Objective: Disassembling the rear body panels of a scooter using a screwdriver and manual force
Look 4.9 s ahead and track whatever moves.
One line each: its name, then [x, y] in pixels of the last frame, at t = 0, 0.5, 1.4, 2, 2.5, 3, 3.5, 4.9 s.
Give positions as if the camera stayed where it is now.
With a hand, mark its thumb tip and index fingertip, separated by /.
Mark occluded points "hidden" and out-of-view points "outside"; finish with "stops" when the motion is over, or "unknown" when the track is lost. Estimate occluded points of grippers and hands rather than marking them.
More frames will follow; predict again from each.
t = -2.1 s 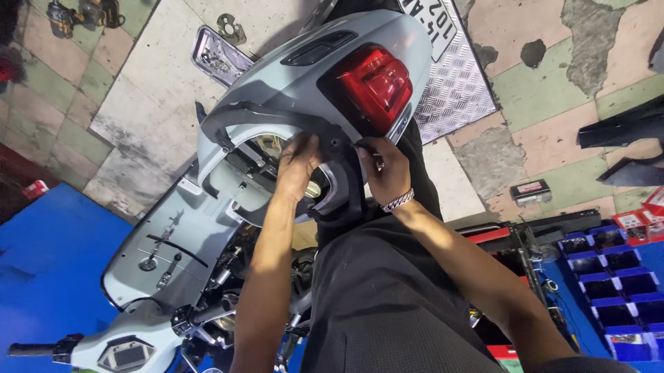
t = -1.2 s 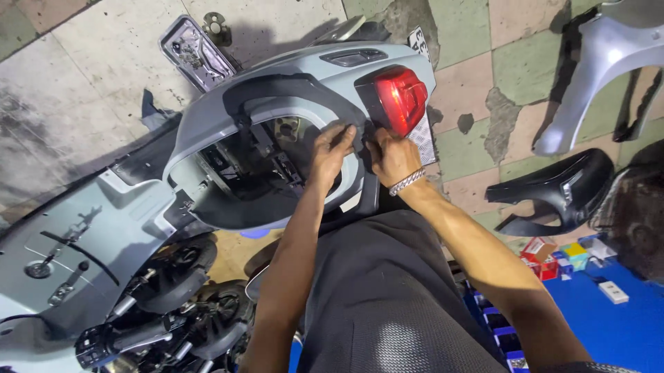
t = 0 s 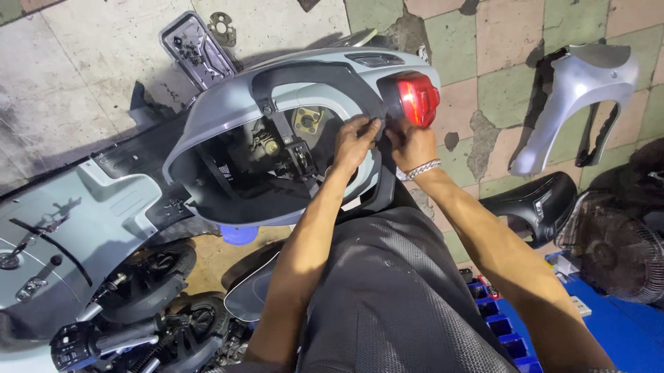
left hand: [378, 120]/[371, 121] [378, 119]/[370, 120] [369, 134]/[365, 129] [388, 149]/[372, 118] [390, 145]/[376, 116] [393, 142]/[377, 110] [390, 147]/[377, 129] [389, 365]/[376, 365]
right hand: [387, 132]/[394, 134] [391, 130]/[400, 129] [381, 131]/[386, 122] [436, 112]/[429, 115] [417, 139]/[410, 138] [413, 146]/[405, 147] [415, 149]/[407, 146] [381, 353]/[378, 347]

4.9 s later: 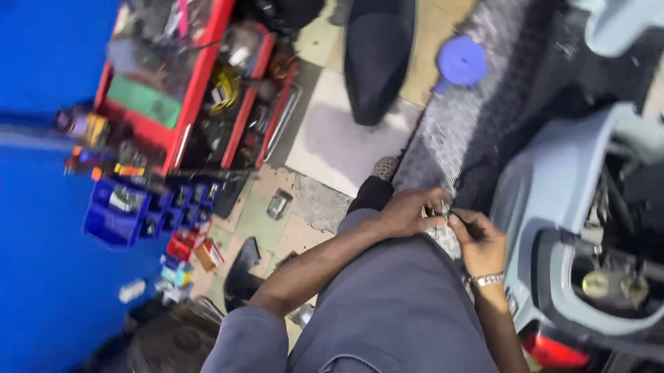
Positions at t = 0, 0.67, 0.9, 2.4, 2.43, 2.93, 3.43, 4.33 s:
black T-handle socket wrench: hidden hidden hidden outside outside outside [441, 168] [470, 359]
small dark bolt: [446, 214] [383, 174] [333, 107] [276, 33] [275, 32] hidden hidden hidden
left hand: [446, 224]/[446, 204] [364, 155]/[366, 142] [313, 93]/[316, 90] outside outside outside [379, 104]/[389, 102] [598, 336]/[605, 339]
right hand: [446, 214]/[453, 216] [376, 169]/[376, 173] [322, 107]/[325, 107] [261, 30]/[273, 33] [260, 29]/[272, 32] outside [415, 199]/[401, 205] [453, 358]/[445, 336]

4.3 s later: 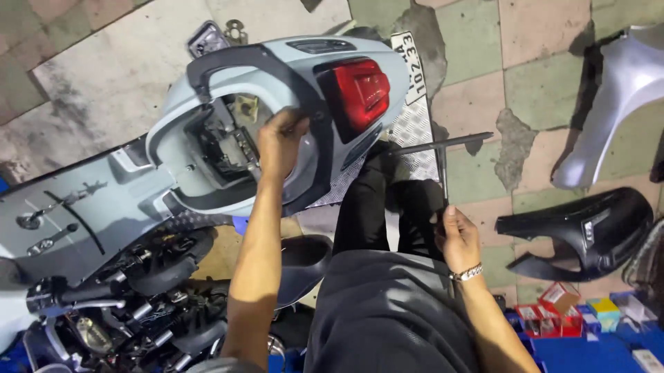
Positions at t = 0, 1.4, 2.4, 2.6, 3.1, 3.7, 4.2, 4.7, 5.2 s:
black T-handle socket wrench: [443, 171] [369, 155] [369, 147] [369, 149] [376, 151] [369, 153] [363, 154] [375, 148] [427, 164]
left hand: [310, 121]/[307, 114] [328, 117]/[323, 106] [325, 120]/[321, 107] [326, 121]/[322, 108] [326, 121]/[316, 108] [322, 122]/[312, 110] [325, 122]/[321, 109] [311, 114]/[303, 105] [376, 173]/[387, 189]
right hand: [450, 209]/[432, 224] [385, 173]/[378, 185] [379, 168]/[375, 175] [382, 169]/[376, 180] [381, 172]/[377, 176] [382, 178]/[377, 181] [375, 175]/[374, 176] [380, 172]/[378, 170] [399, 173]/[388, 167]

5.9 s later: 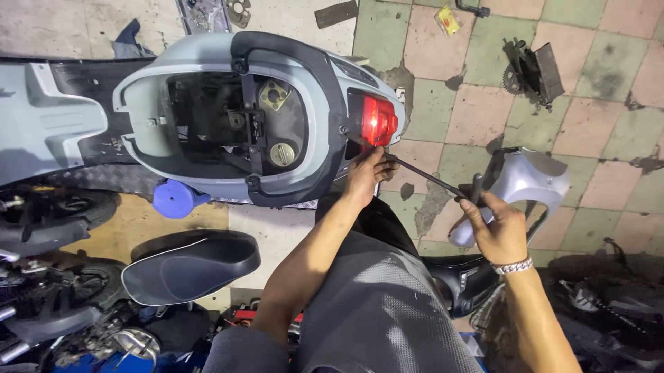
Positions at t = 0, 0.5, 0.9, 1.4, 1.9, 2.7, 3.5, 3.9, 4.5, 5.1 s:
black T-handle socket wrench: [423, 174] [421, 155] [420, 146] [416, 146] [418, 147] [421, 141] [424, 141] [419, 146] [423, 140] [424, 141]
left hand: [383, 147]/[384, 152] [377, 136]/[385, 138] [377, 128]/[382, 133] [379, 127]/[380, 133] [388, 134]/[389, 132] [387, 128]/[386, 128] [385, 129]/[386, 127] [383, 122]/[384, 127] stops
right hand: [460, 204]/[464, 199] [479, 170]/[462, 160] [477, 142]/[472, 171] [485, 169]/[473, 136] [483, 141]/[474, 180] [490, 137]/[501, 161] [489, 136]/[487, 147] [468, 155]/[476, 146] [482, 145]/[484, 163] [471, 156]/[496, 156]

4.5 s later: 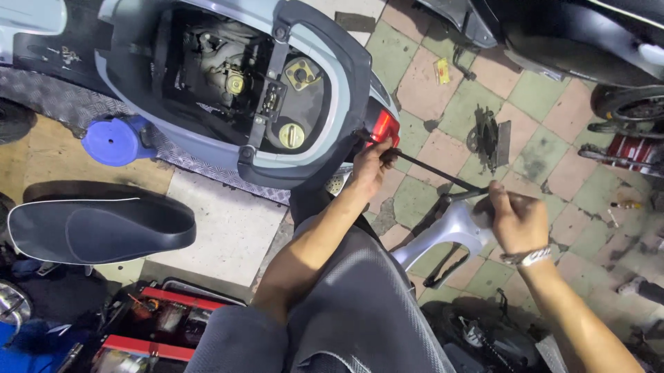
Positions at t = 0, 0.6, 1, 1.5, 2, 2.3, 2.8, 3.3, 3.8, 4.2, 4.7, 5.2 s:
black T-handle socket wrench: [432, 169] [431, 170] [431, 169] [427, 171] [422, 170] [428, 167] [425, 171] [424, 172] [416, 165] [401, 150] [392, 151] [400, 145]
left hand: [392, 142]/[392, 145] [393, 141]/[392, 145] [391, 141]/[390, 144] [400, 153]/[406, 150] [408, 149]/[400, 154] [399, 149]/[401, 149] [402, 148]/[395, 154] [393, 140]/[395, 153] [472, 189]/[446, 180] [437, 165]/[425, 171] [424, 169]/[416, 171] [442, 164]/[440, 159]
right hand: [487, 190]/[484, 205] [475, 196]/[490, 202] [481, 208]/[496, 173] [479, 186]/[469, 220] [489, 206]/[474, 181] [484, 184]/[471, 213] [476, 189]/[483, 212] [460, 168]/[465, 176] [371, 137]/[377, 141] [350, 78]/[353, 77] [359, 86]/[360, 84] [356, 82]/[357, 81]

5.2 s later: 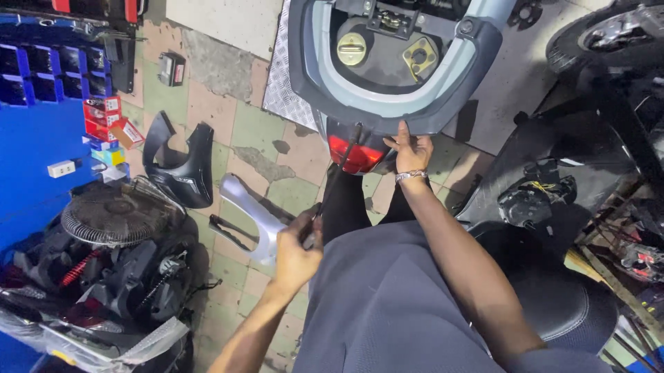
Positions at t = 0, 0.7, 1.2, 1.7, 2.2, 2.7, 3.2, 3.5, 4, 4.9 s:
black T-handle socket wrench: [336, 176] [336, 186] [341, 189] [320, 209] [319, 200] [323, 201] [329, 197] [326, 195] [328, 194] [331, 198]
left hand: [319, 219]/[325, 217] [326, 229]/[327, 215] [330, 228]/[330, 227] [289, 256]/[257, 238] [295, 251]/[296, 253] [312, 245]/[305, 259] [305, 233]/[315, 245] [298, 232]/[301, 238] [307, 235]/[310, 243] [305, 261]/[312, 239]
right hand: [404, 126]/[405, 127] [399, 128]/[401, 131] [361, 146]/[357, 156] [332, 159]/[333, 166] [335, 156]/[333, 164] [337, 155]/[341, 163] [336, 150]/[339, 158] [333, 152]/[340, 164] [336, 151]/[340, 161] [345, 150]/[340, 159]

